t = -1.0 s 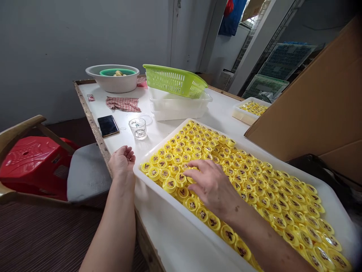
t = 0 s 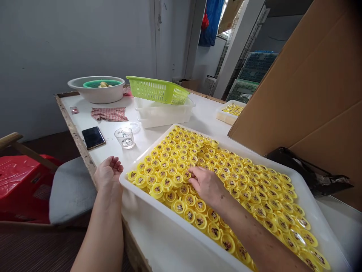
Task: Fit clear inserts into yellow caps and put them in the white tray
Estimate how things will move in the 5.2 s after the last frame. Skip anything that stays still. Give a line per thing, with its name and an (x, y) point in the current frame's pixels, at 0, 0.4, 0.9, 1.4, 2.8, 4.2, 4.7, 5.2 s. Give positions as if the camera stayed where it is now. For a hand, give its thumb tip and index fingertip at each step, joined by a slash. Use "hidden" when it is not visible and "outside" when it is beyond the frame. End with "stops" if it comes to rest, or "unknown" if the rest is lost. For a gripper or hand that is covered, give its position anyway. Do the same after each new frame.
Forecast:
right hand: (192, 179)/(187, 176) (189, 177)/(186, 177) (196, 173)/(190, 168) (196, 168)/(193, 161) (215, 142)/(218, 140) (174, 197)/(174, 196) outside unknown

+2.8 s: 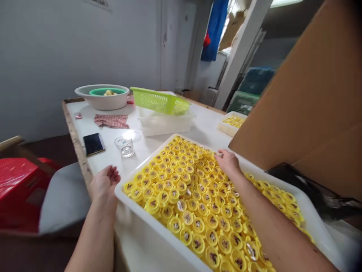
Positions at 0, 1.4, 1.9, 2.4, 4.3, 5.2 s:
right hand: (214, 155)/(218, 153) (170, 216)/(170, 215) unknown

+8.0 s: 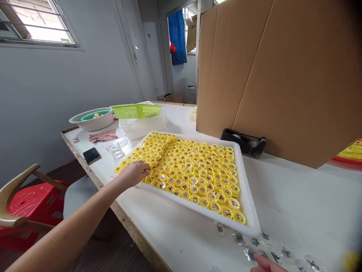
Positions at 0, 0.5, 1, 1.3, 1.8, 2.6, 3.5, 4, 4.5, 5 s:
left hand: (149, 171)/(150, 172) (148, 176)/(152, 171) (150, 170)/(148, 163) (218, 242)/(217, 235) outside outside outside outside outside outside

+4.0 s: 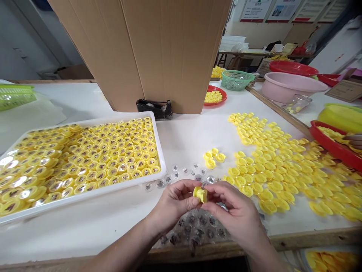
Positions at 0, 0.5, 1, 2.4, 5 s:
yellow plastic cap: (200, 195) (199, 196) (199, 194) (197, 193) (29, 191)
left hand: (201, 201)/(201, 186) (201, 201)/(201, 187) (199, 198)/(200, 185) (197, 196)/(197, 185) (20, 199)/(37, 185)
right hand: (205, 201)/(205, 192) (204, 203)/(200, 191) (206, 200)/(200, 189) (202, 199)/(197, 189) unknown

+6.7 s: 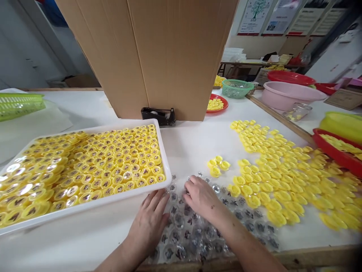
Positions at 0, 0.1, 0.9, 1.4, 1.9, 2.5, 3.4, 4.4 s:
yellow plastic cap: (215, 172) (215, 172) (215, 172) (217, 175) (206, 190) (204, 202) stops
clear printed insert: hidden hidden (248, 193) (247, 192) (221, 193) (207, 203) (207, 208) (205, 205)
left hand: (166, 212)/(173, 196) (167, 212)/(173, 195) (206, 195)/(206, 181) (218, 177)/(223, 172) (215, 197)/(208, 179) (210, 199)/(205, 197) (208, 200)/(208, 196) (205, 203)/(204, 197)
right hand: (189, 191)/(189, 194) (193, 192)/(192, 197) (257, 188)/(253, 182) (252, 188)/(252, 183) (228, 194)/(223, 189) (212, 205)/(206, 199) (212, 213)/(208, 203) (207, 210)/(205, 202)

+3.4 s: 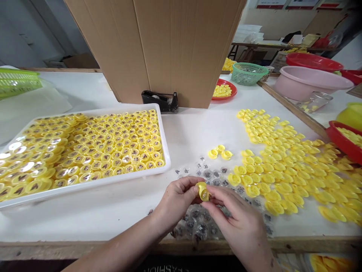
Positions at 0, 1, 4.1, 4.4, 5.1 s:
left hand: (205, 186)/(206, 183) (202, 189)/(201, 184) (45, 174)/(57, 176) (63, 167)/(69, 159) (214, 157)/(215, 149)
right hand: (209, 199)/(205, 189) (203, 196)/(202, 188) (201, 190)/(203, 178) (205, 173)/(201, 175) (204, 179)/(201, 177)

